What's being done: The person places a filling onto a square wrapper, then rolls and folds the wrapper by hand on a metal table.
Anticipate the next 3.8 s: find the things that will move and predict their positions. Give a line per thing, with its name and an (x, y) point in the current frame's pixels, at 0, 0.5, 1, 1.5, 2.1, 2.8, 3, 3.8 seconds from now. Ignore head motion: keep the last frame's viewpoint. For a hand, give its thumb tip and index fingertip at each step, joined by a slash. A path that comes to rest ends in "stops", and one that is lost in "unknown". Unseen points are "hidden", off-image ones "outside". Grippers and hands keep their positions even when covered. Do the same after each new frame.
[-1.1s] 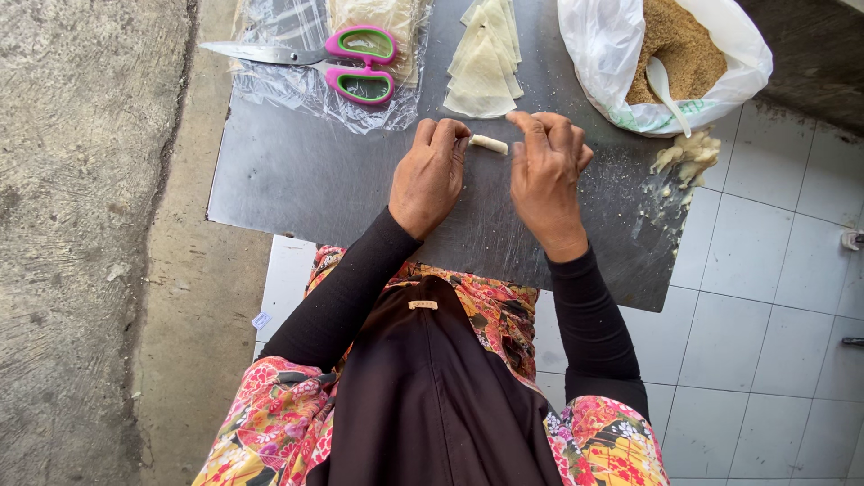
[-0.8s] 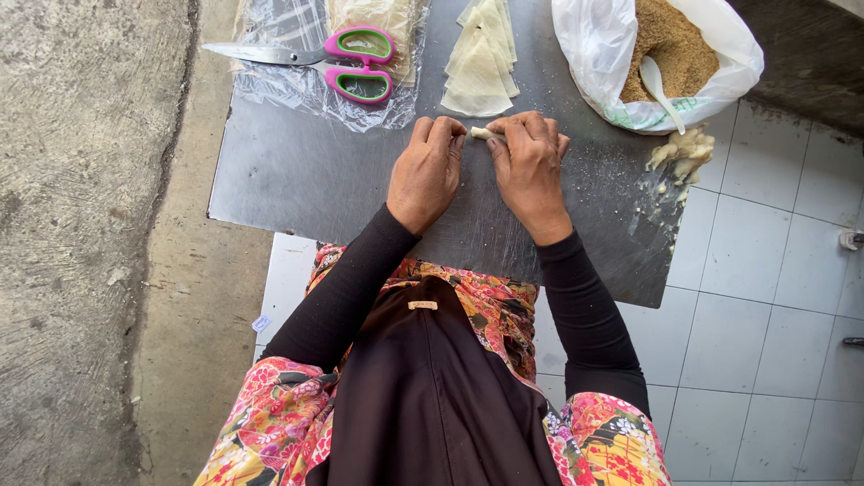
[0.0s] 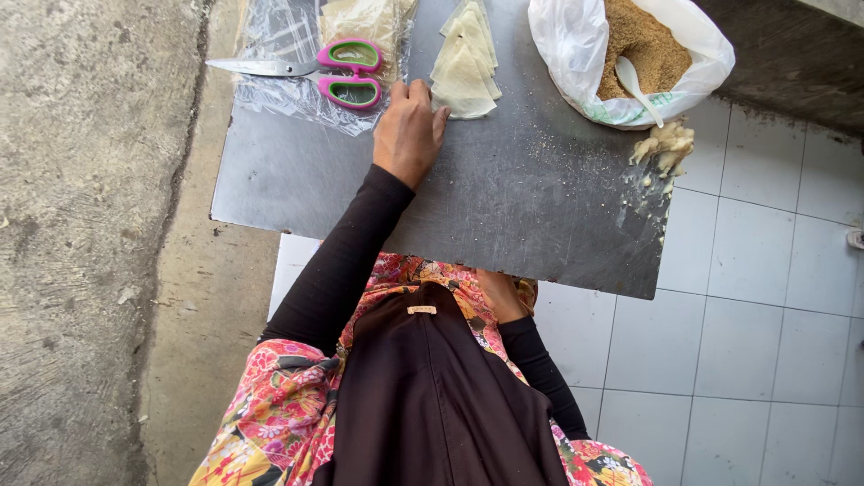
triangular pastry wrapper: (462, 90) (476, 106) (484, 167) (488, 182) (507, 155) (482, 187) (479, 188) (472, 188)
white plastic spoon: (635, 86) (635, 86) (647, 89) (643, 91) (650, 90) (644, 94) (655, 85) (663, 93)
left hand: (446, 109)/(423, 98) (460, 117)/(451, 111) (460, 168)/(455, 153) (470, 176)/(471, 171) (500, 126)/(500, 119) (453, 183)/(450, 174) (449, 187)/(446, 180) (444, 188)/(440, 181)
right hand: (472, 252)/(464, 254) (490, 305)/(477, 282) (656, 128)/(668, 113) (647, 119)/(658, 113) (659, 117)/(663, 114) (652, 120)/(663, 108) (665, 112)/(669, 105) (683, 115)/(677, 115)

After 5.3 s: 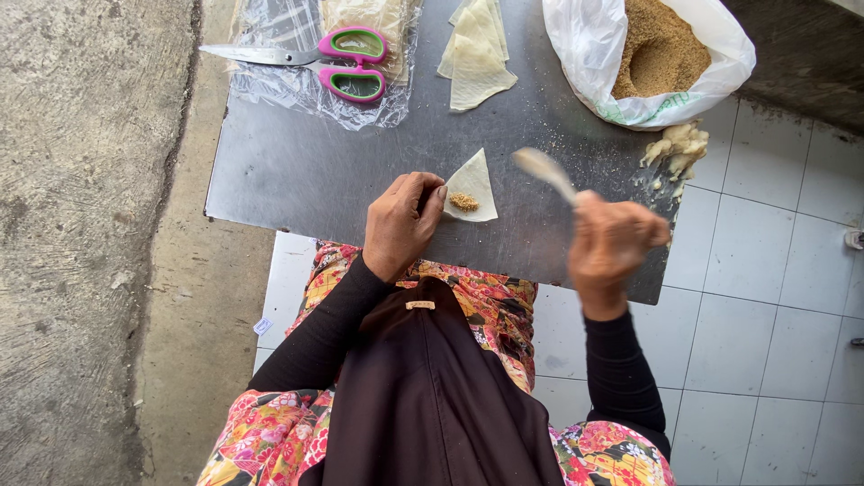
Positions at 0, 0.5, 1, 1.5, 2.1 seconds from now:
white plastic spoon: (552, 175) (672, 120) stops
left hand: (442, 188)/(439, 183) (449, 191)/(445, 180) (458, 201)/(454, 183) (461, 206)/(460, 184) (458, 214)/(462, 202)
right hand: (577, 209)/(582, 202) (692, 145)/(703, 127) (494, 219)/(493, 203) (478, 207)/(485, 193) (476, 225)/(475, 204)

